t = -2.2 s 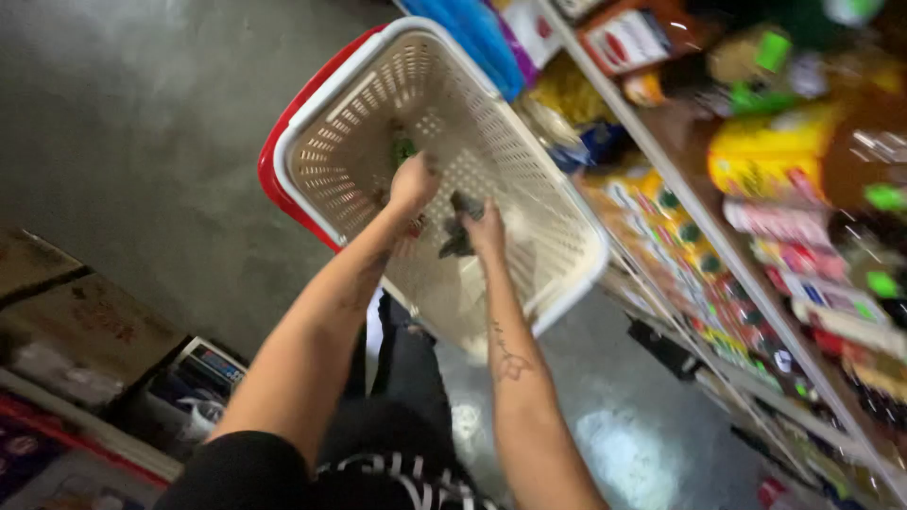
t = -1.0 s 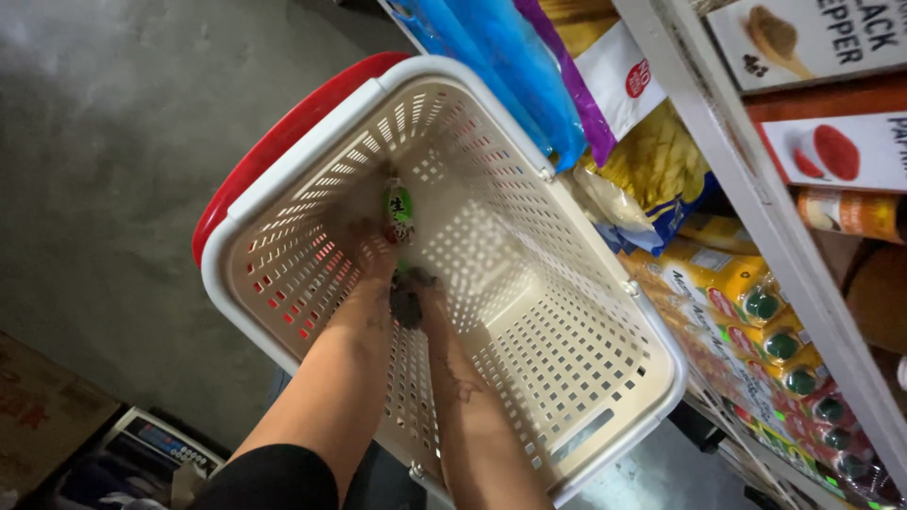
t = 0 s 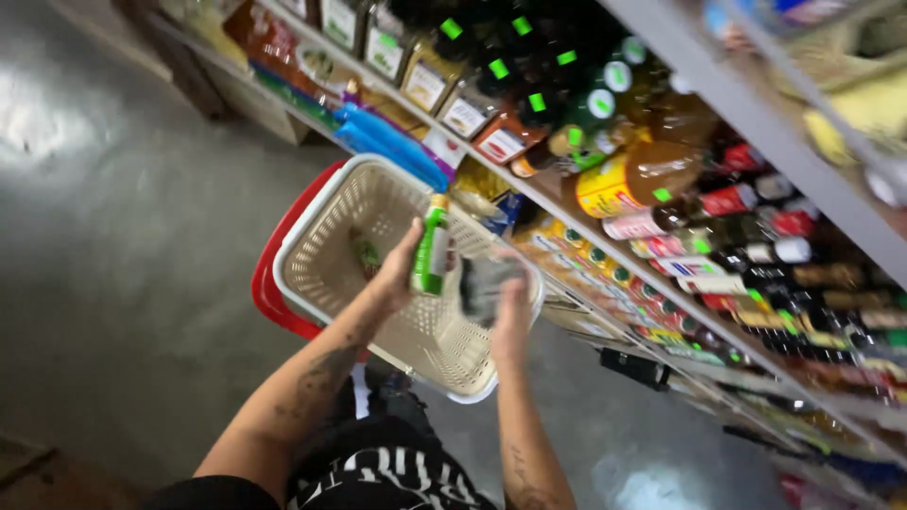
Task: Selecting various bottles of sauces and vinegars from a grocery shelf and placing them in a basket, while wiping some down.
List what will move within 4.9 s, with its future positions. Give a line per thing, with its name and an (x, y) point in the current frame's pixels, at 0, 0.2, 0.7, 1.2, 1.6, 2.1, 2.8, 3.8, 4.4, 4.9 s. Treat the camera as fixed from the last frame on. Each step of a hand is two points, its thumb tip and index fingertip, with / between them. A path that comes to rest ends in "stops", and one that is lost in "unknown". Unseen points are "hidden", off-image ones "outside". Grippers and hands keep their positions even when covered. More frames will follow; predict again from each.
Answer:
gray cleaning cloth: (485, 288) (494, 283) (630, 264) (604, 272) (637, 306) (611, 210) (553, 257) (528, 249) (526, 249) (550, 233)
small green-label sauce bottle: (432, 248) (501, 247) (571, 286) (569, 301) (595, 273) (586, 173) (595, 161) (592, 155) (589, 159) (612, 147)
left hand: (417, 222)/(447, 235) (479, 230)/(509, 232) (571, 280)/(566, 277) (567, 303)/(556, 259) (579, 286)/(577, 247) (551, 210)/(549, 190) (549, 192)/(548, 180) (554, 179)/(561, 188) (555, 183)/(559, 184) (593, 170)/(591, 165)
right hand: (512, 282)/(500, 259) (476, 266)/(505, 231) (624, 246)/(622, 239) (597, 253)/(622, 235) (622, 270)/(644, 243) (608, 163)/(633, 151) (573, 218)/(597, 194) (537, 213)/(578, 182) (544, 207)/(577, 182) (572, 205)/(599, 181)

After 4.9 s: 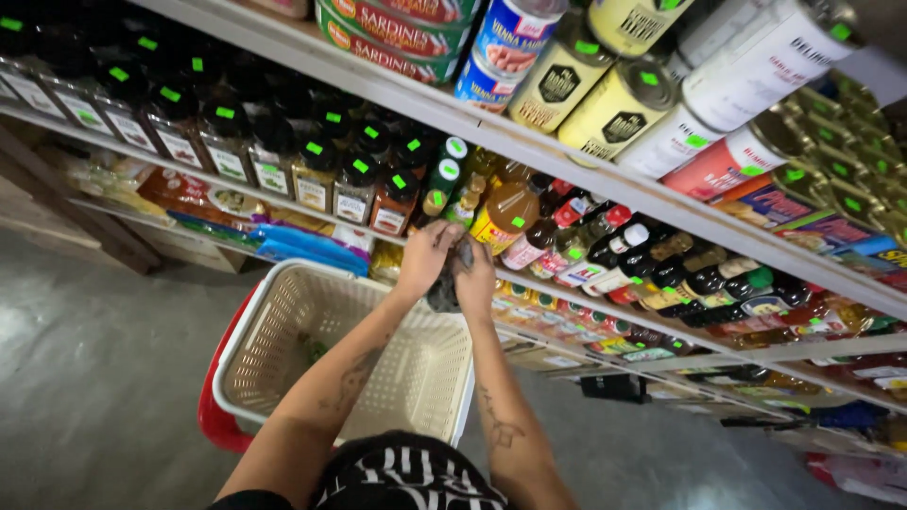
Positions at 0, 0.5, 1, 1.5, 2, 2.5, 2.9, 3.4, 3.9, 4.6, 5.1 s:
gray cleaning cloth: (446, 283) (442, 260) (433, 231) (432, 233) (436, 233) (435, 236) (436, 235) (424, 305) (420, 296) stops
small green-label sauce bottle: (463, 207) hidden hidden hidden hidden hidden hidden (451, 230) stops
left hand: (455, 227)/(456, 223) (468, 137)/(459, 119) (482, 102)/(482, 90) (496, 97)/(498, 84) (489, 88)/(487, 100) (487, 159)/(483, 121) (487, 155)/(485, 124) (468, 198)/(471, 183) (469, 197)/(466, 192) (461, 218)/(458, 208) (463, 219)/(468, 211)
right hand: (454, 256)/(468, 233) (466, 209)/(476, 191) (454, 182)/(469, 163) (453, 182)/(470, 162) (457, 183)/(472, 165) (457, 186)/(468, 171) (457, 185)/(469, 171) (446, 262)/(446, 250) (442, 251)/(431, 251) (445, 252)/(440, 252) (450, 259)/(447, 249)

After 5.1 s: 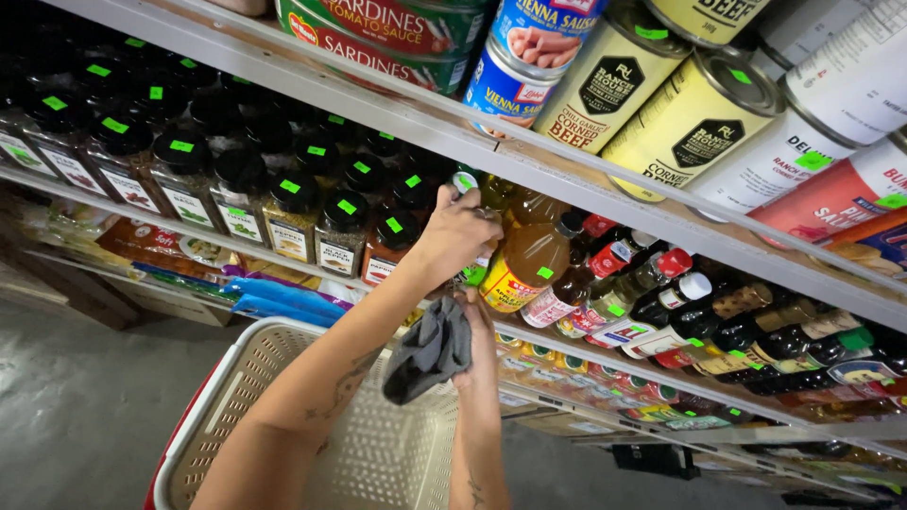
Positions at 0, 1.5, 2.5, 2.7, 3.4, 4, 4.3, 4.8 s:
gray cleaning cloth: (428, 350) (436, 355) (402, 420) (377, 426) (371, 439) (445, 410) (461, 417) (555, 338)
small green-label sauce bottle: (478, 264) hidden (497, 241) stops
small green-label sauce bottle: hidden hidden (291, 402) (291, 402) (349, 404) (388, 427) (468, 415) (524, 399)
left hand: (486, 253)/(491, 242) (508, 273)/(514, 226) (380, 330)/(384, 337) (354, 386)/(354, 399) (361, 410)/(350, 412) (382, 418)/(382, 407) (435, 374)/(457, 398) (513, 389)/(488, 355)
right hand: (469, 301)/(465, 289) (471, 302)/(472, 284) (399, 366)/(400, 368) (371, 386)/(378, 383) (368, 425)/(373, 405) (455, 376)/(446, 372) (485, 390)/(471, 360) (552, 312)/(552, 318)

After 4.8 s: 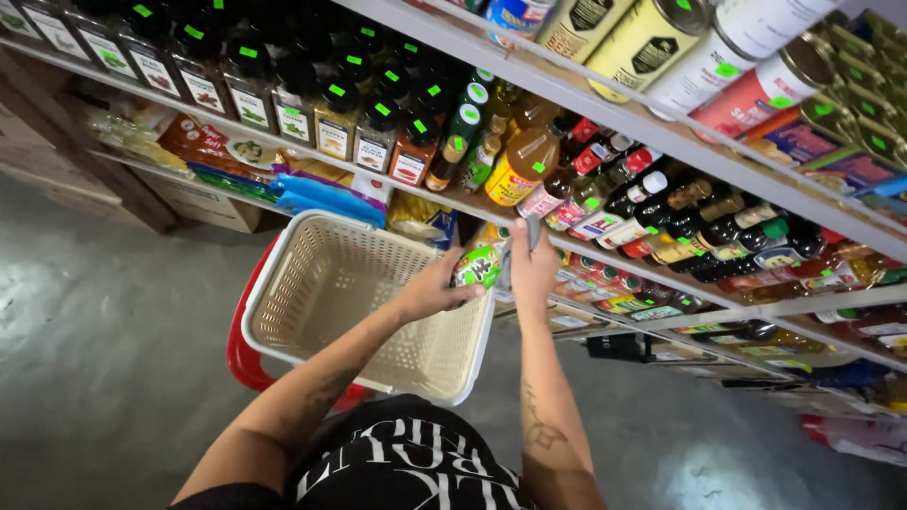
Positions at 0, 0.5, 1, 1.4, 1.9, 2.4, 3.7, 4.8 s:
gray cleaning cloth: (519, 248) (509, 230) (466, 190) (500, 198) (480, 187) (478, 187) (462, 237) (461, 237)
small green-label sauce bottle: (478, 266) (464, 223) (446, 192) (451, 186) (441, 183) (438, 180) (471, 181) (473, 182)
left hand: (481, 282)/(464, 259) (469, 256)/(452, 223) (424, 197)/(450, 205) (423, 197)/(446, 204) (436, 199)/(454, 206) (437, 199)/(452, 204) (442, 197)/(457, 205) (448, 203)/(456, 203)
right hand: (517, 226)/(518, 232) (493, 217)/(510, 203) (456, 186)/(472, 165) (503, 151)/(506, 145) (461, 163)/(476, 142) (466, 158)/(469, 139) (463, 210)/(481, 216) (465, 221)/(476, 213)

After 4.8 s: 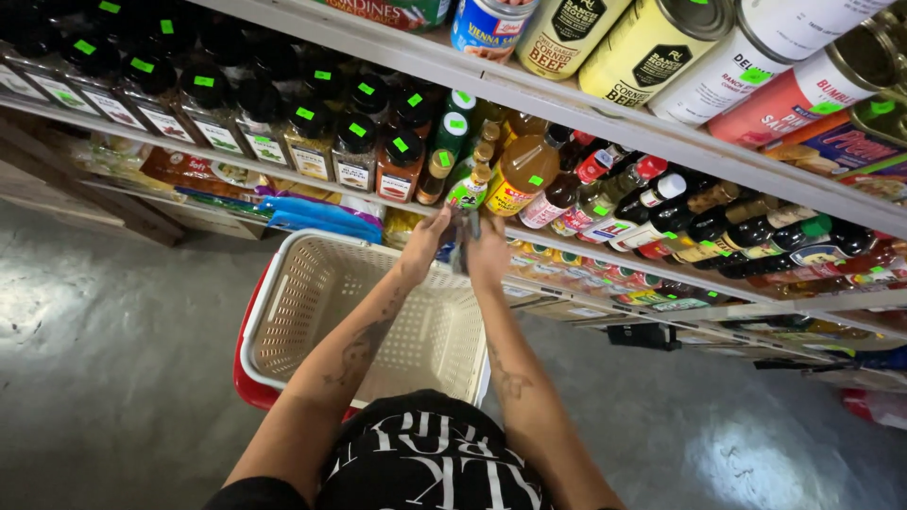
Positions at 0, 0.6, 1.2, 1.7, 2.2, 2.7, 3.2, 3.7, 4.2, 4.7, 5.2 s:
gray cleaning cloth: (463, 244) (455, 250) (452, 250) (452, 252) (449, 258) (428, 260) (452, 238) (460, 233) (469, 217) (464, 211) (465, 233)
left hand: (446, 210)/(456, 207) (451, 214)/(458, 216) (452, 211)/(457, 220) (452, 213)/(456, 217) (443, 215)/(447, 219) (423, 209)/(421, 202) (444, 162)/(435, 148) (457, 139)/(441, 111) (482, 136)/(480, 120) (478, 143)/(486, 139) (470, 174)/(489, 148)
right hand: (466, 227)/(477, 217) (449, 243)/(465, 212) (445, 241)/(462, 212) (446, 241)/(462, 210) (445, 250)/(464, 217) (425, 235)/(443, 199) (463, 211)/(480, 203) (455, 202)/(480, 210) (461, 199)/(493, 193) (455, 196)/(489, 176) (463, 216)/(500, 196)

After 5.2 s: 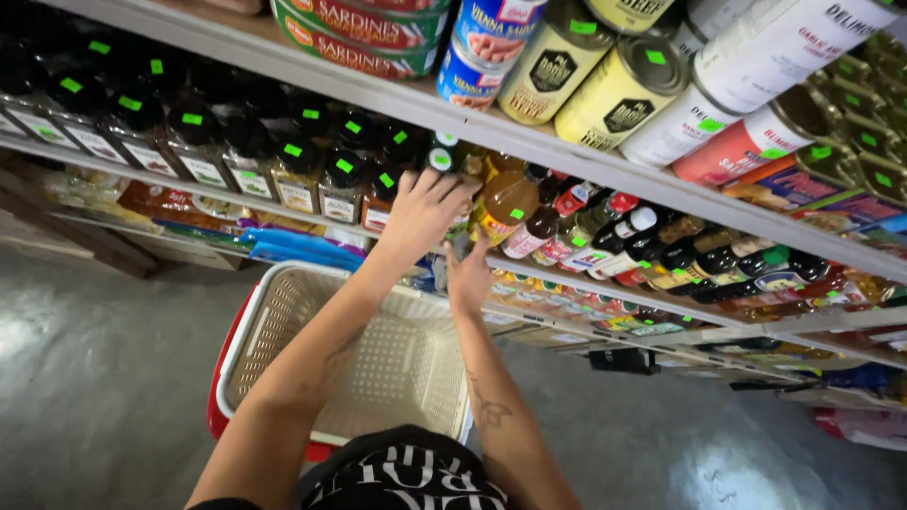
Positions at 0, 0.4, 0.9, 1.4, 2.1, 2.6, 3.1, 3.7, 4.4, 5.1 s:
gray cleaning cloth: (448, 264) (485, 325) (491, 404) (550, 422) (533, 300) (496, 199) (512, 246) (505, 375) (415, 407) (490, 229)
white perforated plastic basket: (344, 360) (344, 360) (353, 364) (436, 384) (469, 375) stops
red plastic basket: (218, 371) (218, 371) (241, 362) (326, 375) (351, 355) stops
yellow-label apple cider vinegar bottle: (506, 205) (506, 205) (506, 205) (506, 205) (506, 205) (472, 196) (491, 226) (477, 339) (400, 384) hidden
left hand: (453, 209)/(470, 184) (243, 300)/(233, 281) (243, 396)/(244, 389) (325, 411)/(325, 405) (420, 298)/(423, 282) (443, 219)/(469, 217) (446, 229)/(477, 231) (426, 333)/(471, 341) (395, 373)/(414, 362) (465, 247)/(477, 231)
right hand: (445, 247)/(481, 227) (471, 320)/(494, 306) (476, 381)/(499, 359) (546, 398)/(570, 379) (554, 267)/(565, 263) (485, 168)/(513, 137) (504, 227)/(530, 215) (494, 363)/(512, 349) (405, 375)/(409, 388) (493, 207)/(509, 184)

